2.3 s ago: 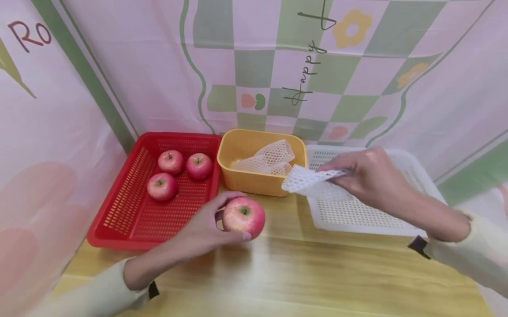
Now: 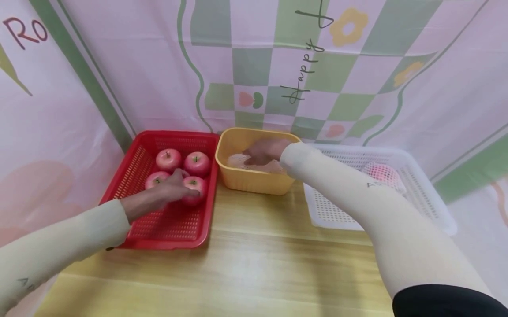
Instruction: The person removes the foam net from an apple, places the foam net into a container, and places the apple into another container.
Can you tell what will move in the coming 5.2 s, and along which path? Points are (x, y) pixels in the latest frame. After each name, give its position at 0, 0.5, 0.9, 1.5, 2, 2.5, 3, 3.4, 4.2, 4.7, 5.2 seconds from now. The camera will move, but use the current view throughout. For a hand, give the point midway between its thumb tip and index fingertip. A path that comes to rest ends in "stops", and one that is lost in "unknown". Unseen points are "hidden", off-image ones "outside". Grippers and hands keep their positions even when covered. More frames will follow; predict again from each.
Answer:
white foam net: (241, 161) (240, 156) (246, 150) stops
white foam net: (383, 179) (383, 179) (383, 179) (383, 179) (383, 179) (383, 179) (383, 179) (383, 179) (377, 179) (374, 177) (370, 176)
left hand: (205, 185) (205, 189) (206, 193) (206, 192) (206, 188) (204, 176) (215, 174) (225, 177) (239, 188) (250, 203) (259, 219)
right hand: (256, 162) (253, 149) (255, 142) (283, 142) (321, 144) (354, 149) (393, 155) (397, 165) (391, 184) unknown

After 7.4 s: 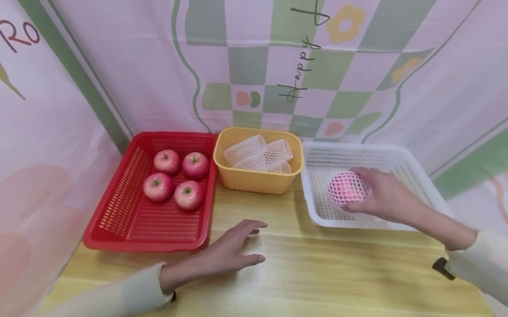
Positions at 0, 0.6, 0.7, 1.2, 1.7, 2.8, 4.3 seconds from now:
red apple: (348, 190) (331, 216) (329, 221) (321, 237) (309, 254) (295, 262) (275, 254)
white foam net: (348, 191) (329, 217) (326, 221) (319, 238) (308, 255) (294, 263) (294, 258)
left hand: (277, 241) (279, 245) (279, 244) (283, 238) (290, 243) (294, 258) (290, 256)
right hand: (355, 190) (339, 216) (337, 220) (328, 238) (318, 254) (302, 262) (306, 259)

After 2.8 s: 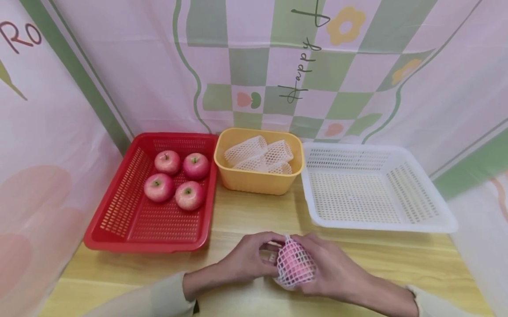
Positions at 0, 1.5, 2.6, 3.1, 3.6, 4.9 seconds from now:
red apple: (295, 262) (275, 255) (261, 250) (241, 237) (214, 215) (167, 209)
white foam net: (294, 263) (294, 259) (313, 213) (305, 174) (286, 151) (261, 163)
left hand: (295, 258) (290, 256) (277, 249) (259, 235) (230, 212) (183, 201)
right hand: (303, 263) (306, 259) (331, 210) (320, 171) (303, 147) (281, 164)

